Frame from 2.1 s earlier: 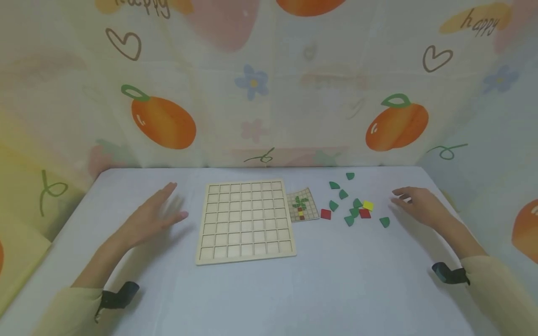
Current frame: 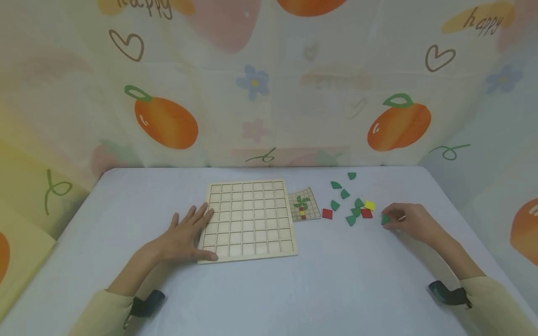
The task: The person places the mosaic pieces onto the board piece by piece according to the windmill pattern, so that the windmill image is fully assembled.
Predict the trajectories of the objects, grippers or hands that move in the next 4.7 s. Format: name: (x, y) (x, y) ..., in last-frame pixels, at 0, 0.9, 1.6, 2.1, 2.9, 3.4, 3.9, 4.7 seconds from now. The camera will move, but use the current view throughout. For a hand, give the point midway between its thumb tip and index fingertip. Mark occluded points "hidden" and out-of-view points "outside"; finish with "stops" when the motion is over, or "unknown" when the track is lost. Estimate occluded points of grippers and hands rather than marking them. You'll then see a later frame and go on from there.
green quarter-circle mosaic piece: (386, 219) (381, 208) (366, 199) (345, 195) (323, 188) (304, 188) (288, 185) (256, 190)
right hand: (376, 222) (372, 210) (358, 201) (342, 194) (319, 188) (300, 186) (283, 183) (250, 187)

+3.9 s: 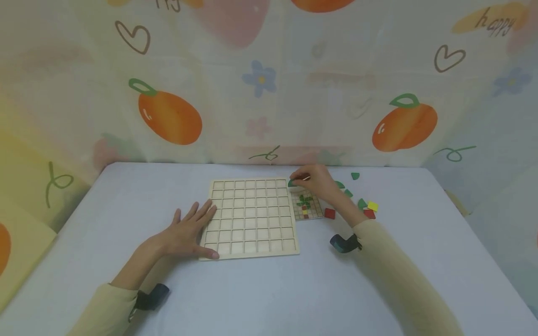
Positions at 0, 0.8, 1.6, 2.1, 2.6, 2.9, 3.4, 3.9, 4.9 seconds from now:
green quarter-circle mosaic piece: (292, 184) (259, 188) (250, 194) stops
right hand: (287, 181) (253, 185) (244, 190) (245, 190) (261, 181) (278, 175) (305, 172) (322, 179) (329, 185)

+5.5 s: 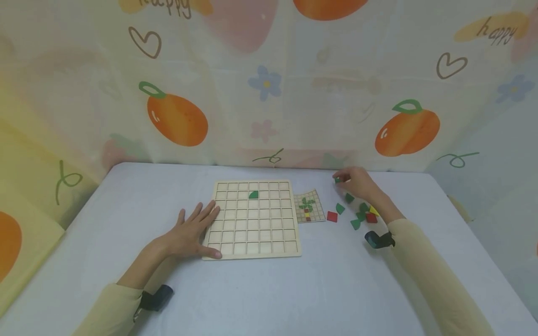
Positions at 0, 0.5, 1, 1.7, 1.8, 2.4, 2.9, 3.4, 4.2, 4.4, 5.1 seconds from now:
green quarter-circle mosaic piece: (338, 180) (330, 176) (313, 177) (292, 177) (289, 178) (267, 191) (255, 201) stops
right hand: (329, 182) (320, 178) (306, 178) (285, 179) (283, 181) (262, 191) (249, 198) (248, 200) (252, 197) (257, 194) (290, 187)

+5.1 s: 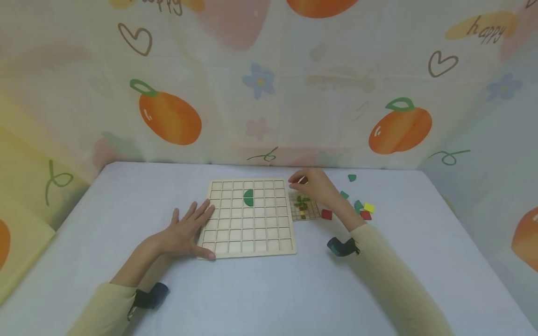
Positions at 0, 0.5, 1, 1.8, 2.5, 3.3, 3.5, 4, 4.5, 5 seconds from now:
green quarter-circle mosaic piece: (345, 195) (345, 195) (345, 195) (345, 194) (344, 195) (330, 186) (324, 185) (306, 187) (283, 190) (265, 195)
right hand: (284, 185) (309, 187) (330, 189) (336, 195) (337, 196) (323, 183) (317, 182) (299, 184) (278, 187) (260, 193)

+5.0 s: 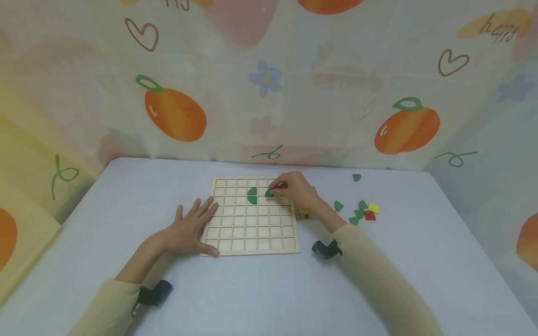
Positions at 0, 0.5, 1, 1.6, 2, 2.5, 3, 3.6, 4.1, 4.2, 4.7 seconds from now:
right hand: (264, 192) (258, 195) (259, 198) (260, 194) (271, 193) (288, 192) (311, 186) (338, 174) (350, 175) stops

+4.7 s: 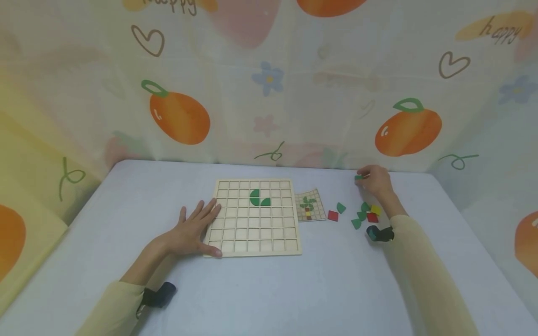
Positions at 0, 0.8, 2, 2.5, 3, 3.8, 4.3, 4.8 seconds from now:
green quarter-circle mosaic piece: (358, 177) (351, 180) (329, 176) (304, 186) (288, 194) (277, 200) stops
right hand: (352, 177) (346, 177) (323, 174) (297, 183) (281, 191) (270, 197) (268, 200) (271, 196)

